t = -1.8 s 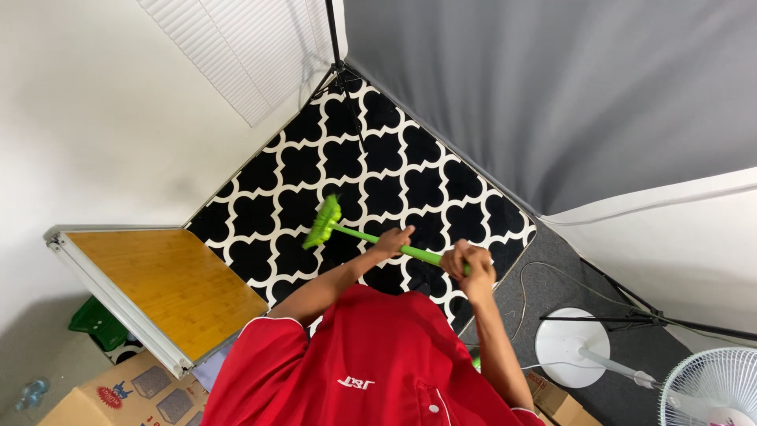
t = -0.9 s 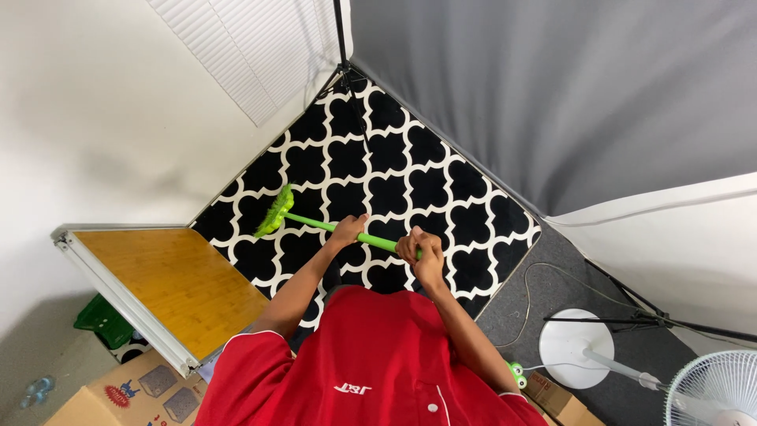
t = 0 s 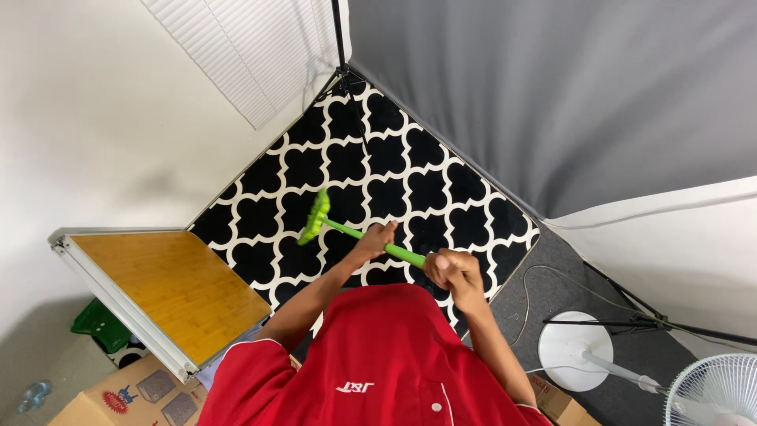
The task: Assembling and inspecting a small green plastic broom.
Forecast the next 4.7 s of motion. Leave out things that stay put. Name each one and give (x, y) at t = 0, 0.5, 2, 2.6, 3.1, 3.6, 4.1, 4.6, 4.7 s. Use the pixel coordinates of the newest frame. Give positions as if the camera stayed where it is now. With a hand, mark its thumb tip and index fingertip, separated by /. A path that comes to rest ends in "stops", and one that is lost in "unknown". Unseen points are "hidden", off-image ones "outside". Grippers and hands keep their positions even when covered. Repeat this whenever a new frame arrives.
green plastic broom: (360, 235) (398, 242) (420, 254) (410, 243) (468, 244) (453, 250) (374, 236) (425, 241) (439, 240)
left hand: (395, 222)/(388, 248) (436, 231)/(426, 258) (455, 231)/(445, 263) (439, 222)/(435, 251) (516, 231)/(532, 234) (446, 221)/(441, 247) (359, 225)/(351, 253) (406, 244)/(381, 248) (420, 233)/(403, 243)
right hand: (444, 257)/(446, 280) (491, 259)/(494, 289) (498, 262)/(501, 283) (479, 258)/(489, 282) (516, 258)/(522, 204) (434, 243)/(437, 240) (362, 237)/(368, 242) (409, 245)/(416, 238) (423, 241)/(429, 237)

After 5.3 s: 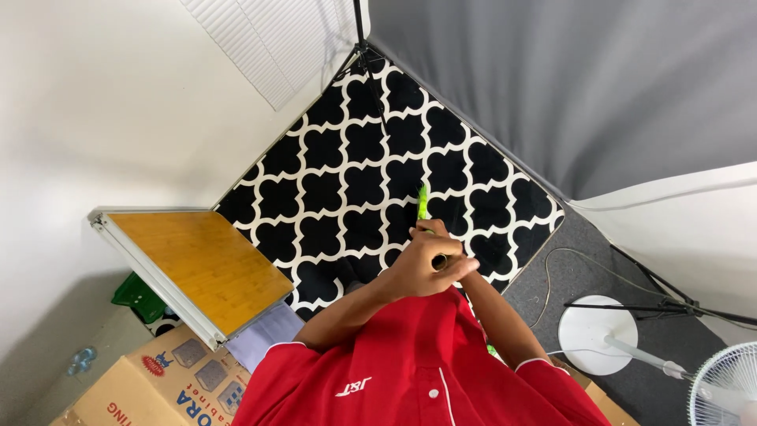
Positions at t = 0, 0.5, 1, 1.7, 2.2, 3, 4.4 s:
green plastic broom: (427, 227) (477, 234) (409, 223) (466, 240) (414, 229) (449, 214) (413, 233)
left hand: (474, 268)/(452, 271) (463, 210)/(462, 217) (435, 237)/(422, 251) (452, 222)/(450, 236) (439, 226)/(422, 241) (439, 207)/(436, 206) (442, 271)/(422, 269)
right hand: (416, 240)/(418, 227) (459, 230)/(463, 232) (401, 222)/(405, 226) (482, 216)/(464, 229) (423, 207)/(425, 195) (451, 190)/(433, 202) (416, 215)/(413, 220)

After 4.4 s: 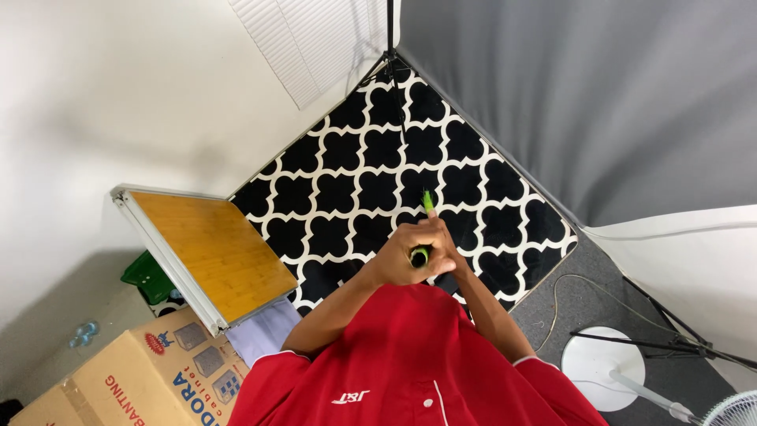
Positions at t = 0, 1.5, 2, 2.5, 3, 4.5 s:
green plastic broom: (425, 231) (474, 245) (425, 239) (515, 236) (483, 230) (388, 201)
left hand: (451, 265)/(432, 262) (458, 238)/(444, 250) (465, 279)/(442, 283) (513, 265)/(500, 262) (494, 245)/(485, 240) (390, 227)/(369, 232)
right hand: (427, 216)/(424, 221) (478, 229)/(468, 242) (418, 257)/(417, 240) (516, 218)/(502, 232) (480, 213)/(468, 235) (379, 207)/(391, 208)

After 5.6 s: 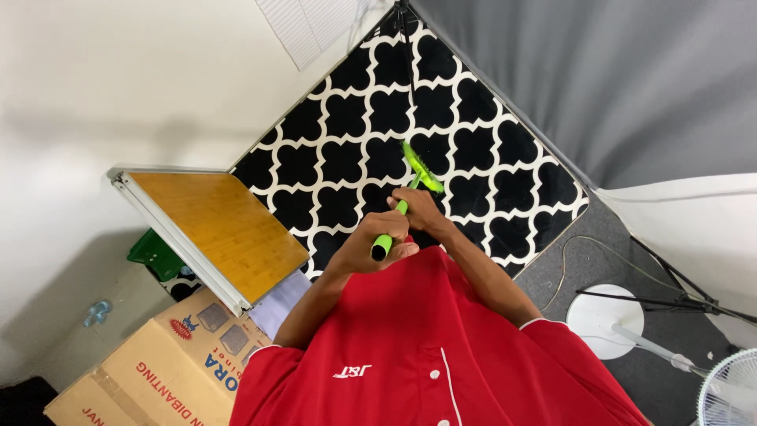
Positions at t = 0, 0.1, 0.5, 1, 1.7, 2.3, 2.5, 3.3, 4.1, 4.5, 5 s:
green plastic broom: (406, 200) (416, 196) (442, 125) (404, 205) (472, 204) (402, 200) (431, 200) (452, 212) (479, 233) (456, 231) (467, 216)
left hand: (416, 249)/(390, 245) (426, 245)/(400, 244) (426, 168)/(415, 176) (429, 250)/(402, 251) (464, 231)/(445, 230) (459, 231)/(435, 232) (487, 259)/(457, 255) (449, 193)/(450, 198) (443, 215)/(460, 239) (439, 215)/(442, 245) (456, 223)/(438, 243)
right hand: (389, 201)/(402, 204) (400, 193)/(413, 195) (415, 153)/(424, 140) (384, 211)/(401, 217) (448, 204)/(456, 207) (423, 205)/(416, 206) (425, 215)/(419, 210) (432, 211)/(431, 207) (456, 235)/(454, 232) (430, 229)/(424, 225) (430, 228)/(437, 224)

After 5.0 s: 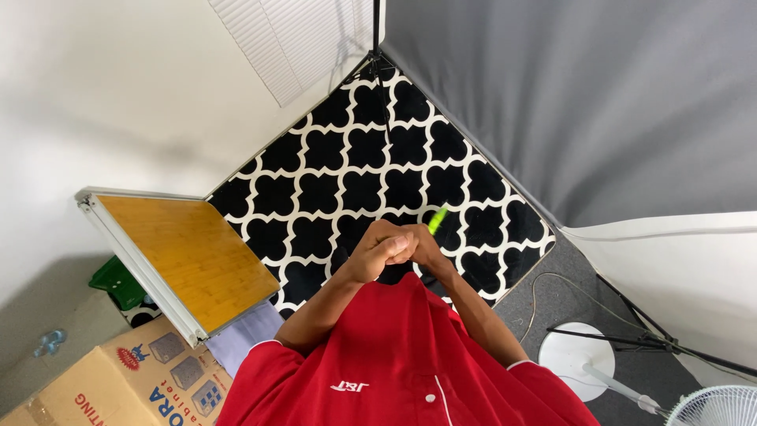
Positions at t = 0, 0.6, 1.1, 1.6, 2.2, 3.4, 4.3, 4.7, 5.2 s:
green plastic broom: (423, 234) (412, 233) (375, 229) (443, 263) (393, 235) (396, 260) (410, 251) (416, 257) (450, 262)
left hand: (403, 238)/(388, 258) (392, 210)/(388, 237) (335, 236)/(336, 250) (417, 209)/(413, 252) (393, 255)/(386, 276) (457, 320)/(423, 318) (410, 248)/(398, 265) (419, 276)/(404, 289) (441, 241)/(426, 258)
right hand: (394, 248)/(401, 243) (394, 239)/(392, 229) (355, 229)/(370, 234) (427, 258)/(429, 255) (373, 264)/(377, 256) (408, 265)/(388, 249) (388, 251)/(392, 249) (392, 267)/(399, 261) (430, 259)/(429, 256)

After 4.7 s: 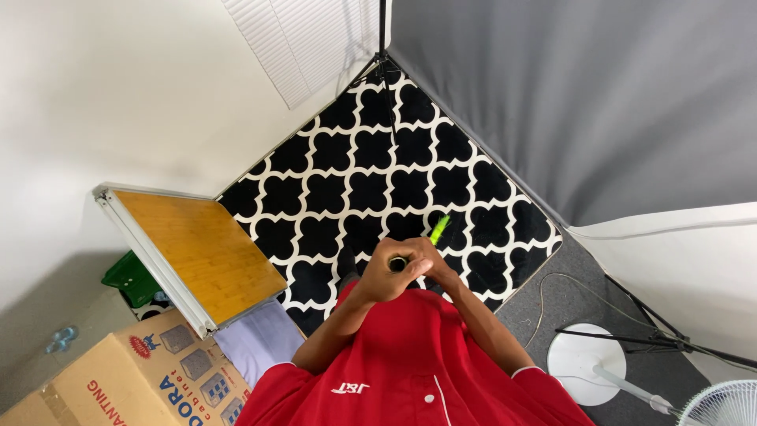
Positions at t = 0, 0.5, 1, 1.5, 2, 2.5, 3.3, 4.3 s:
green plastic broom: (422, 247) (457, 254) (403, 241) (455, 255) (417, 239) (444, 252) (366, 216) (375, 215)
left hand: (426, 261)/(411, 275) (448, 231)/(432, 248) (403, 231)/(392, 247) (450, 232)/(434, 246) (443, 258)/(426, 267) (448, 251)/(432, 255) (382, 203)/(367, 219) (366, 193)/(355, 209)
right hand: (399, 259)/(406, 254) (437, 252)/(436, 250) (384, 245)/(389, 241) (435, 254)/(437, 254) (399, 246)/(403, 252) (429, 255)/(437, 255) (353, 226)/(360, 224) (365, 219)/(366, 216)

